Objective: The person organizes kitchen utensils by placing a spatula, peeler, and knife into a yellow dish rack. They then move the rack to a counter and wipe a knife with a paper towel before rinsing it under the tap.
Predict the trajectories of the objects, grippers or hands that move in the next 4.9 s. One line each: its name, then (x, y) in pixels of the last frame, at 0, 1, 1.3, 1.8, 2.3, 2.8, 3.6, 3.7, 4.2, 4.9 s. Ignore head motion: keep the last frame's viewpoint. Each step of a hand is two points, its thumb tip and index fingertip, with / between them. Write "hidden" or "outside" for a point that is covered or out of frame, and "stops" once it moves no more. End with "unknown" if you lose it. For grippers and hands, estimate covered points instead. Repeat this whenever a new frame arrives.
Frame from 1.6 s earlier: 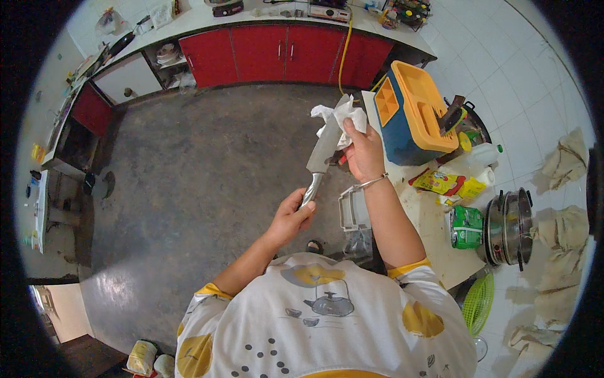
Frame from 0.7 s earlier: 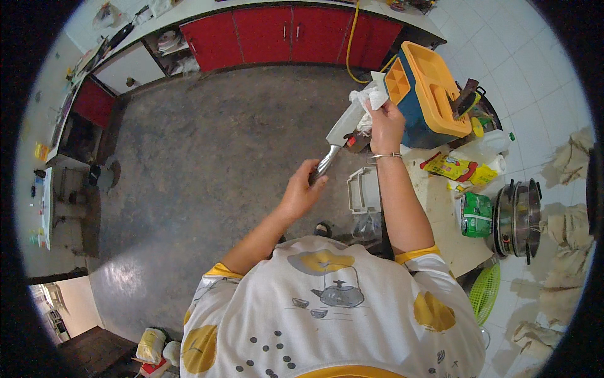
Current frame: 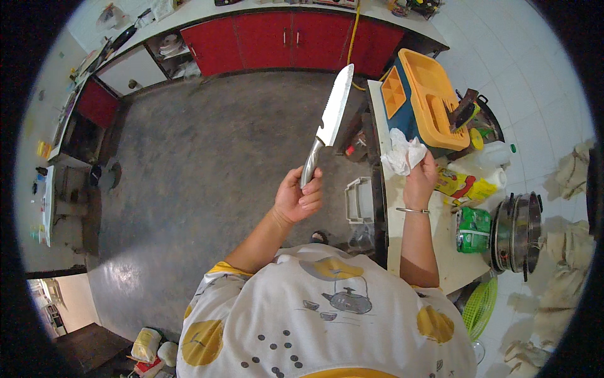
steel kitchen knife: (328, 126) (300, 123) (312, 126) (313, 125) (300, 133) (242, 124) (154, 123) (142, 125) (107, 107) (91, 98)
crumpled white paper towel: (403, 153) (372, 165) (380, 167) (390, 163) (339, 157) (267, 107) (171, 71) (155, 75) (121, 74) (111, 68)
left hand: (303, 167)/(319, 172) (289, 161)/(298, 178) (296, 162)/(304, 178) (293, 160)/(302, 176) (288, 168)/(299, 179) (235, 157)/(250, 165) (162, 149)/(170, 148) (151, 149)/(159, 147) (113, 127)/(117, 123) (94, 110)/(98, 101)
right hand: (410, 151)/(413, 141) (381, 161)/(380, 153) (392, 167)/(394, 154) (397, 163)/(398, 155) (342, 161)/(346, 149) (277, 104)/(275, 98) (174, 64)/(173, 63) (159, 70)/(158, 70) (125, 68)/(124, 68) (112, 64)/(112, 65)

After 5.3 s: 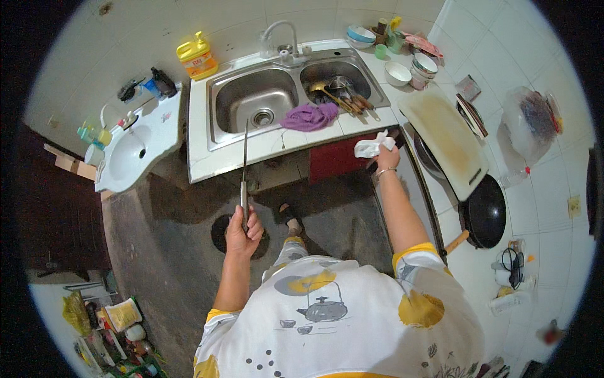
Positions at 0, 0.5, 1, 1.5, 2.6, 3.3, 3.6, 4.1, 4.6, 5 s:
steel kitchen knife: (244, 172) (267, 92) (261, 83) (272, 75) (270, 51) (274, 90) (279, 88) (269, 85) (272, 94) (270, 95)
crumpled white paper towel: (374, 146) (395, 118) hidden hidden hidden hidden hidden hidden hidden hidden
steel wool scrubber: hidden (332, 109) (332, 109) (332, 109) (332, 109) (332, 109) (332, 109) (332, 109) (322, 99) (314, 90)
left hand: (236, 207)/(250, 209) (265, 115)/(267, 114) (260, 99)/(264, 101) (273, 90)/(275, 89) (276, 65)/(277, 63) (272, 104)/(279, 104) (277, 108)/(273, 103) (273, 103)/(266, 100) (273, 112)/(267, 111) (273, 114)/(268, 110)
right hand: (380, 144)/(382, 142) (386, 137)/(390, 133) (320, 56)/(320, 57) (309, 59)/(314, 58) (289, 65)/(291, 61) (292, 67)/(292, 59) (291, 67)/(292, 61) (290, 66)/(294, 61) (330, 116)/(331, 116) (337, 119)/(335, 117)

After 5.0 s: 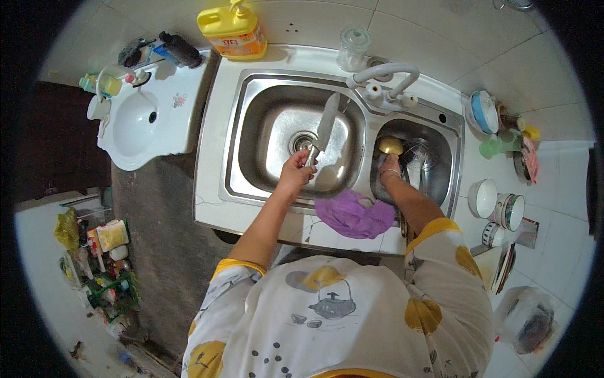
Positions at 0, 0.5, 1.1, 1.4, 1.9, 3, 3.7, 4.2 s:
steel kitchen knife: (323, 132) (292, 118) (235, 74) (235, 50) (239, 55) (294, 132) (300, 146) (301, 149)
steel wool scrubber: (381, 156) (374, 144) (265, 19) (259, 17) (269, 21) (302, 103) (311, 126) (344, 117)
left hand: (314, 168)/(311, 152) (289, 154)/(285, 139) (236, 108)/(233, 100) (234, 80)/(234, 73) (236, 87)/(236, 79) (281, 160)/(283, 150) (286, 172)/(287, 161) (282, 179)/(285, 168)
right hand: (389, 176)/(388, 168) (386, 142)/(389, 141) (264, 26)/outside (267, 13)/(247, 3) (274, 16)/(264, 1) (311, 120)/(303, 111) (314, 142)/(310, 128) (355, 128)/(347, 110)

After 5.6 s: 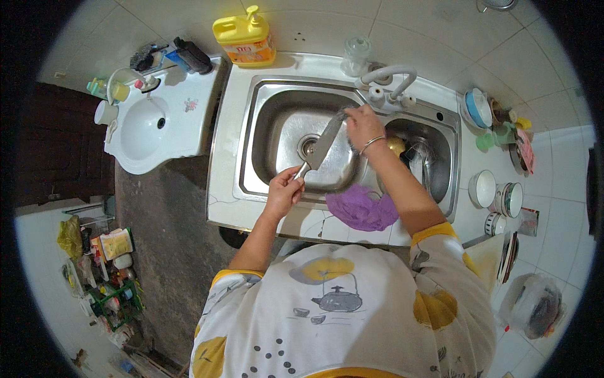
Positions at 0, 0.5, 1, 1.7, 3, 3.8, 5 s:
steel kitchen knife: (319, 150) (321, 151) (319, 155) (320, 145) (306, 127) (305, 124) (304, 134)
steel wool scrubber: (346, 114) (348, 116) (364, 110) (341, 124) (343, 149) (323, 177) (342, 156)
left hand: (302, 180)/(303, 169) (301, 178)/(303, 167) (300, 183)/(302, 172) (291, 160)/(307, 164) (294, 151)/(304, 153) (294, 145)/(304, 142) (298, 158)/(302, 157)
right hand: (351, 121)/(347, 114) (354, 124)/(350, 116) (366, 116)/(362, 107) (340, 135)/(338, 131) (340, 148)/(338, 136) (329, 176)/(321, 168) (338, 157)/(336, 147)

